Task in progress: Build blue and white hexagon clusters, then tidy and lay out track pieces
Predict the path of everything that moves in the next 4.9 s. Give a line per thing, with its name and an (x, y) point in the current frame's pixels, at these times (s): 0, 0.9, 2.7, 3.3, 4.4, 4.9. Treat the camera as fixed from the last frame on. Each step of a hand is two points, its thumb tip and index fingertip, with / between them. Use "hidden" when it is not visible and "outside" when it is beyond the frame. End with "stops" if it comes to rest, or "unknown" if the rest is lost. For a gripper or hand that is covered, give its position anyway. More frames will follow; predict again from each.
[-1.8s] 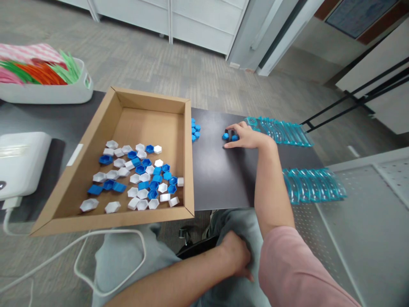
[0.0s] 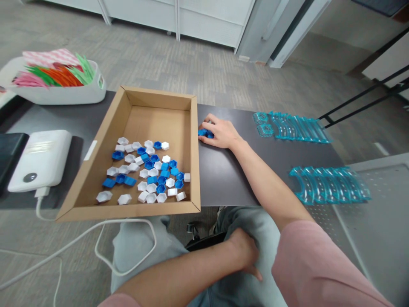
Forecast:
handful of blue hexagon pieces: (205, 133) (219, 125) hidden hidden hidden hidden
left hand: (260, 282)/(246, 257) (256, 268)/(252, 254) (257, 263)/(255, 247) (258, 262)/(254, 250) (259, 261)/(254, 246) unknown
right hand: (199, 137)/(199, 132) (210, 128)/(210, 126) (155, 153)/(153, 148) (172, 154)/(167, 155) (156, 172)/(152, 171) (164, 159)/(155, 158)

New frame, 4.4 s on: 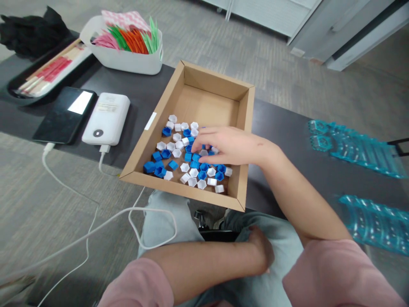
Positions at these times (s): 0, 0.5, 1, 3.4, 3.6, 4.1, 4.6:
shallow cardboard box: (199, 134) (199, 134) (199, 134) (196, 133) (196, 134) (208, 142) (215, 143)
right hand: (201, 158)/(197, 156) (209, 147)/(201, 143) (197, 154)/(187, 150) (233, 117)/(233, 97) (232, 124)/(232, 93) (239, 130)/(239, 109) (273, 215)/(296, 184)

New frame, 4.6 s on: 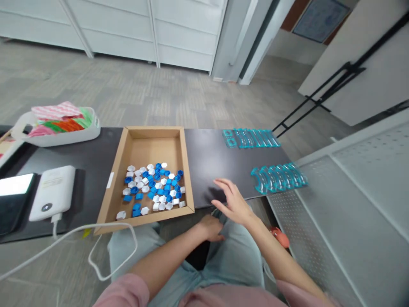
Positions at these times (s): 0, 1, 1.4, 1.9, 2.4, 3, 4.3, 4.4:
bunch of curved teal track pieces: (268, 179) (268, 179) (265, 179) (235, 175) (216, 176) (212, 174) (211, 171) (213, 170)
left hand: (223, 239)/(219, 231) (179, 258)/(181, 253) (172, 251)/(171, 244) (175, 249)/(176, 246) (175, 250)/(176, 248) (167, 247)/(171, 246) stops
right hand: (213, 204)/(211, 178) (249, 231)/(244, 211) (258, 184)/(264, 172) (223, 189)/(228, 172) (209, 192)/(214, 179) (206, 190)/(207, 179) (210, 183)/(210, 177) (211, 181)/(211, 175)

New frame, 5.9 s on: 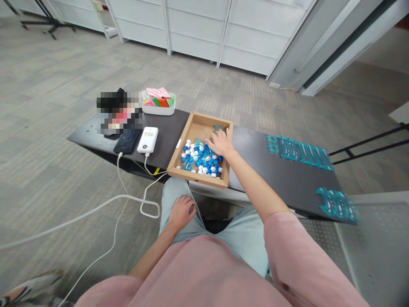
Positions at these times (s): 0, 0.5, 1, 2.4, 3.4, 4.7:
bunch of curved teal track pieces: (337, 205) (337, 205) (337, 205) (249, 168) (203, 125) (207, 128)
curved teal track piece: hidden hidden hidden hidden (255, 163) (227, 135)
right hand: (205, 140)/(208, 134) (200, 160)/(197, 149) (228, 162)/(227, 147) (244, 177)/(243, 167) (202, 130)/(202, 126) (228, 137)/(229, 133)

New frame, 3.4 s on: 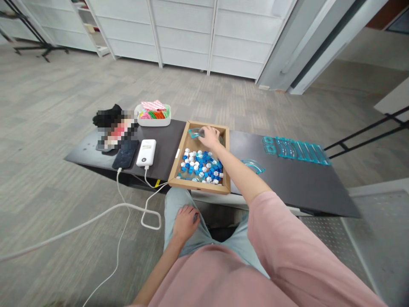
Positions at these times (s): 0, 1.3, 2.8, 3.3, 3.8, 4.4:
curved teal track piece: (254, 165) (224, 140) hidden hidden hidden hidden
short teal track pieces: (269, 145) (269, 145) (269, 145) (269, 143) (258, 147) (251, 155)
left hand: (196, 214)/(198, 216) (196, 214)/(199, 216) (197, 214)/(199, 218) (187, 211)/(194, 194) (159, 144)/(158, 137) (173, 145)/(175, 143)
right hand: (199, 137)/(199, 134) (225, 143)/(225, 138) (263, 157)/(257, 152) (259, 154)/(266, 143) (256, 151)/(254, 147) (247, 158)/(245, 156)

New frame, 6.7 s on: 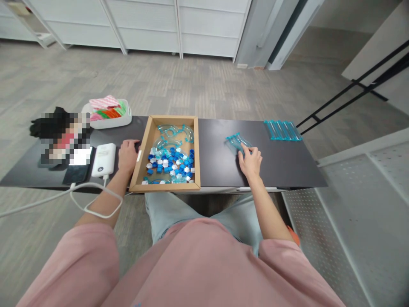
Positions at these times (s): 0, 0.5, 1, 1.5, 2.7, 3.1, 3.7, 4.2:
medium straight teal track pieces: (237, 142) (226, 148) (177, 174) hidden hidden hidden hidden hidden
medium straight teal track piece: (242, 141) (227, 145) (222, 150) (228, 141) hidden hidden hidden hidden
long straight teal track piece: (270, 130) (270, 130) (270, 130) (270, 130) (270, 130) (244, 141) (226, 146) hidden
row of long straight teal track pieces: (286, 130) (286, 130) (286, 130) (286, 130) (286, 129) (260, 135) (244, 142) (241, 144)
left hand: (141, 147)/(139, 143) (140, 147)/(140, 142) (141, 146)/(140, 142) (141, 148)/(140, 142) (145, 155)/(141, 136) (147, 155)/(142, 138) (141, 148)/(140, 142) (141, 148)/(139, 142)
right hand: (240, 153)/(238, 142) (227, 159)/(221, 149) (180, 165)/(173, 154) (231, 149)/(227, 139) (267, 139)/(279, 131) (247, 149)/(245, 146) (233, 154)/(225, 150) (185, 153)/(184, 146)

